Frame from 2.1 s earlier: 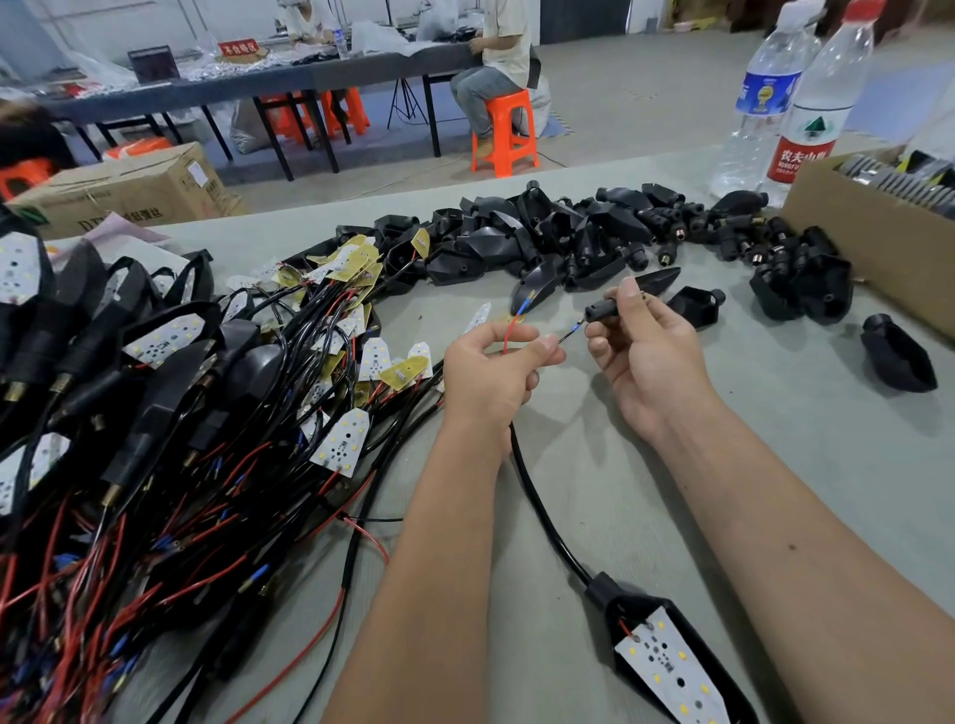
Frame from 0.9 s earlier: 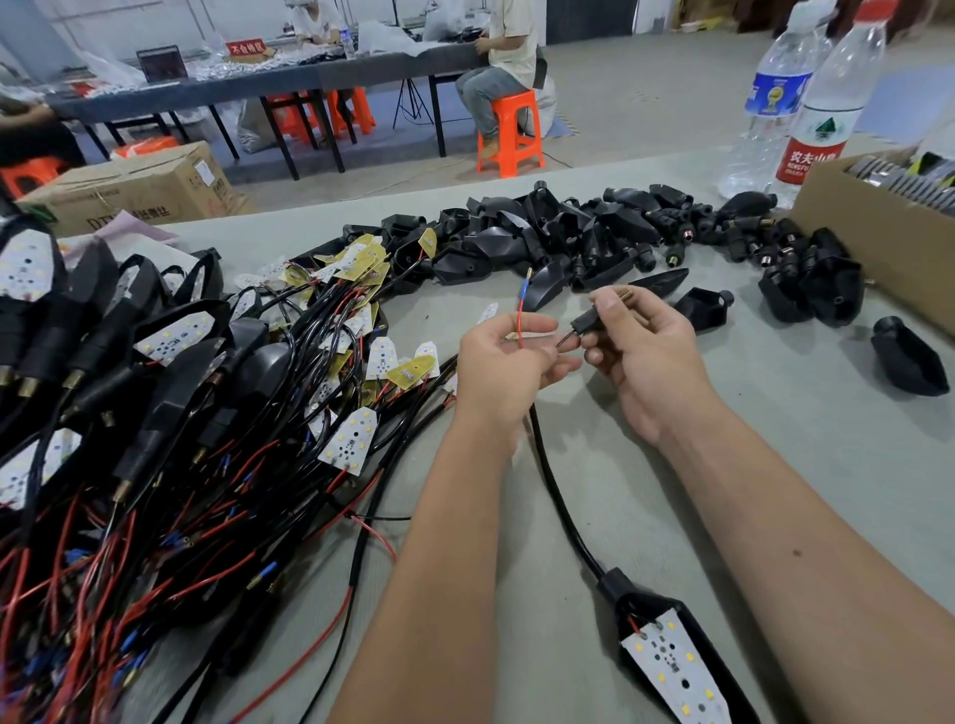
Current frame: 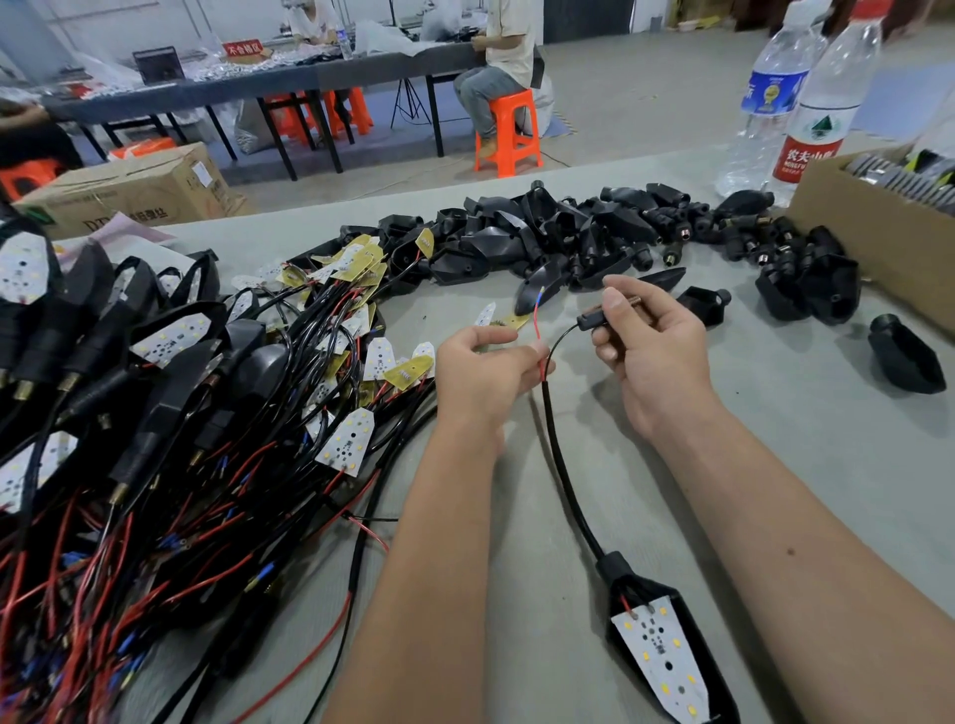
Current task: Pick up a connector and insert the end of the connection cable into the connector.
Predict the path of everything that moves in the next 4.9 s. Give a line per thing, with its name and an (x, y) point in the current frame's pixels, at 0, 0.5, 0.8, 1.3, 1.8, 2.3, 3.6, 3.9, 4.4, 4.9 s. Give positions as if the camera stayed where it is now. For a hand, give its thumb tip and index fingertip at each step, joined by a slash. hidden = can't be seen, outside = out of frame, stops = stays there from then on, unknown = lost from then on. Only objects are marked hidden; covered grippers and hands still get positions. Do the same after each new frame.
black cylindrical connector: (594, 318) (586, 320) (602, 318) (599, 316) (588, 332) (569, 340) (602, 324) stops
black mirror housing with LED board and cable: (664, 645) (655, 639) (654, 634) (638, 632) (631, 624) (628, 622) (669, 607) stops
left hand: (541, 350)/(514, 339) (543, 346)/(531, 336) (553, 348)/(539, 340) (571, 323)/(540, 319) (570, 345)/(550, 338) (536, 316)/(533, 321) (544, 347)/(549, 357) (553, 348)/(557, 359) (545, 353)/(551, 362) (560, 342)/(565, 352)
right hand: (606, 297)/(605, 288) (630, 284)/(581, 301) (641, 282)/(602, 288) (633, 275)/(591, 285) (673, 271)/(627, 293) (587, 295)/(559, 313) (632, 289)/(595, 300) (635, 289)/(598, 300) (628, 289)/(593, 302) (628, 287)/(595, 304)

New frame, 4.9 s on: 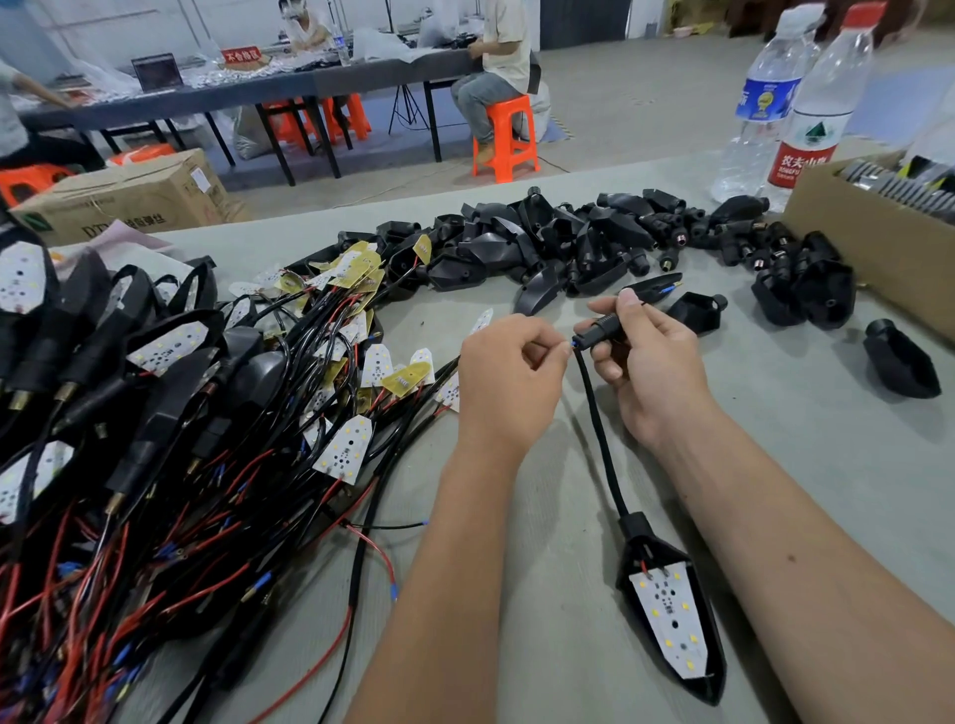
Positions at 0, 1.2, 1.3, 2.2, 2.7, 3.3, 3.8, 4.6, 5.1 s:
black mirror housing with LED board and cable: (670, 612) (666, 605) (666, 605) (662, 607) (669, 617) (659, 615) (666, 625) (658, 624) (659, 631)
left hand: (557, 349)/(562, 359) (547, 344)/(551, 351) (555, 348)/(558, 354) (560, 348)/(550, 342) (550, 370)/(553, 375) (548, 351)/(559, 343) (548, 358)/(565, 355) (553, 363)/(561, 364) (561, 342)/(578, 364)
right hand: (625, 293)/(592, 311) (626, 293)/(592, 309) (625, 293)/(593, 310) (619, 291)/(588, 306) (603, 296)/(579, 313) (623, 284)/(613, 316) (610, 288)/(603, 323) (598, 296)/(607, 328) (606, 299)/(587, 315)

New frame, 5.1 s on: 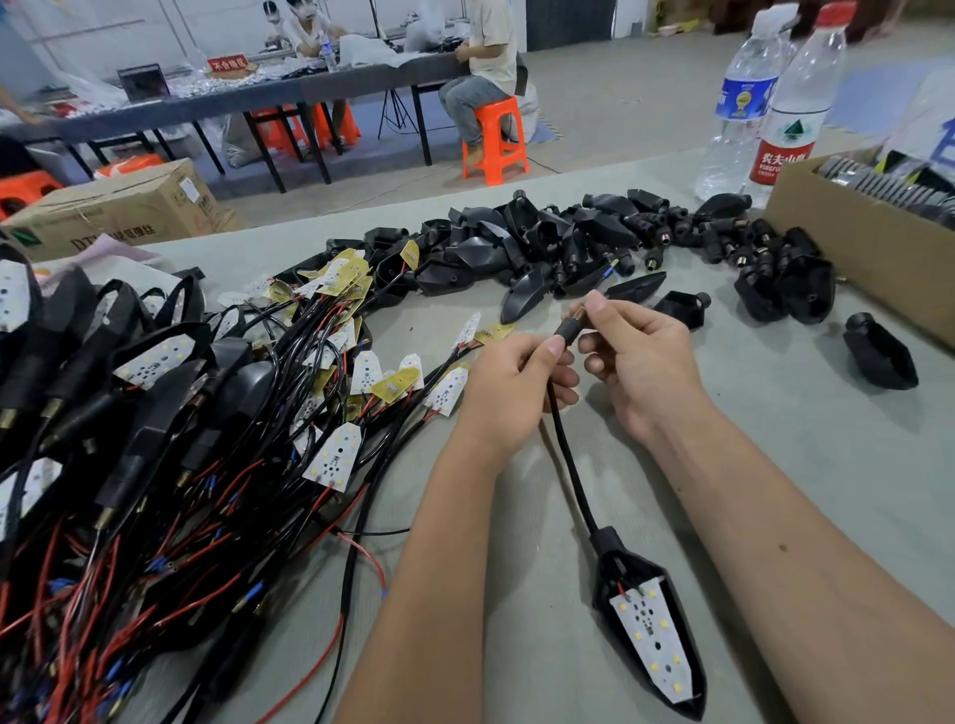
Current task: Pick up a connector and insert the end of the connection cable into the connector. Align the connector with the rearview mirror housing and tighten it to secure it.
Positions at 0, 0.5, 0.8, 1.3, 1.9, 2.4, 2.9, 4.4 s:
black cylindrical connector: (571, 328) (589, 345) (596, 351) (582, 352) (590, 357) (575, 332) (571, 327) (556, 347)
black mirror housing with LED board and cable: (649, 627) (620, 630) (506, 615) (516, 605) (522, 596) (508, 543) (473, 498) (493, 479)
left hand: (547, 344)/(564, 365) (577, 369)/(575, 380) (568, 369)/(575, 383) (569, 371)/(566, 374) (581, 377)/(577, 389) (548, 364)/(551, 374) (516, 366)/(523, 365) (546, 364)/(534, 361)
right hand: (589, 300)/(572, 316) (643, 284)/(628, 299) (656, 289)/(644, 302) (597, 311)/(589, 314) (640, 294)/(628, 294) (593, 303)/(590, 309) (600, 302)/(604, 308) (593, 296)/(582, 311)

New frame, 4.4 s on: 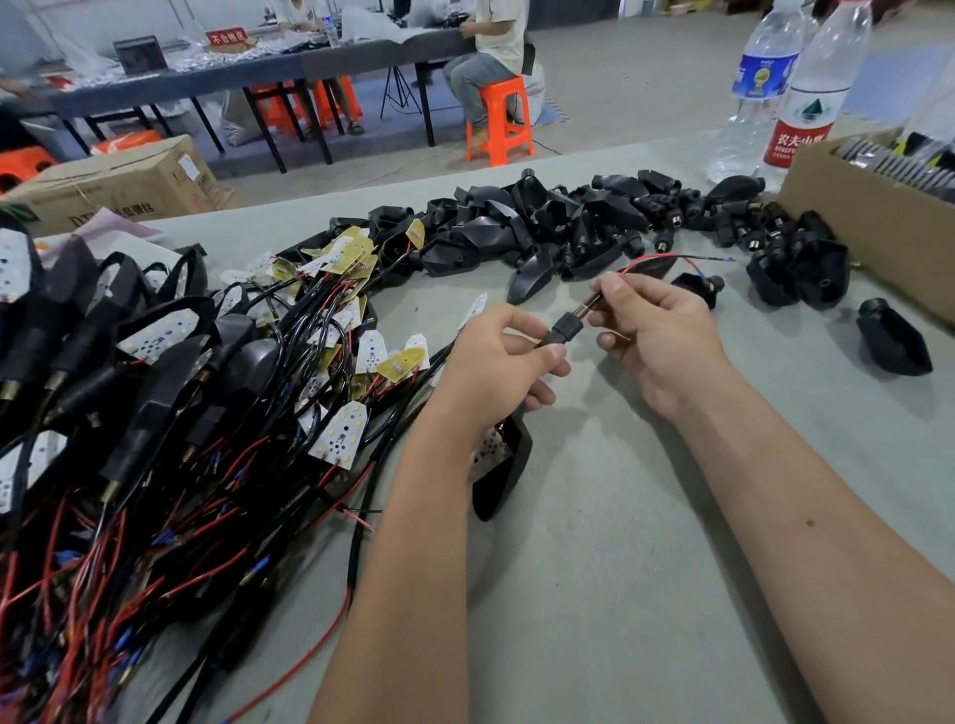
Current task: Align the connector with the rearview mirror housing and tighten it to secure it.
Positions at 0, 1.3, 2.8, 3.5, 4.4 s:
black cylindrical connector: (566, 328) (562, 312) (563, 312) (556, 317) (530, 319)
black mirror housing with LED board and cable: (498, 460) (500, 351) (503, 335) (495, 334) (471, 331)
left hand: (554, 346)/(543, 342) (541, 382)/(520, 346) (489, 316)/(506, 322) (475, 333)/(493, 340) (458, 325)/(468, 327)
right hand: (604, 278)/(593, 292) (586, 292)/(575, 302) (608, 281)/(583, 296) (627, 281)/(605, 297) (588, 296)/(578, 308)

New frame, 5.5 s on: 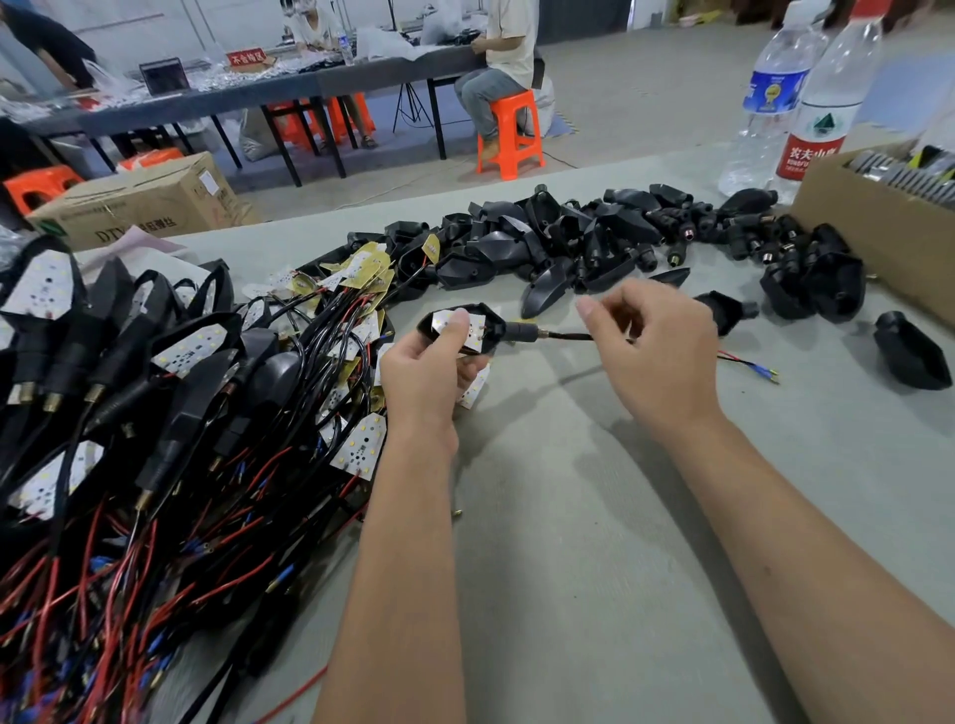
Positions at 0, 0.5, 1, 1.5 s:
black cylindrical connector: (519, 331) (539, 345) (303, 308) hidden
black mirror housing with LED board and cable: (463, 328) (479, 337) (273, 250) outside
left hand: (466, 318)/(465, 336) (463, 317)/(480, 339) (312, 367)/(322, 370) outside
right hand: (590, 296)/(601, 322) (538, 354)/(536, 338) (274, 294)/(302, 314) outside

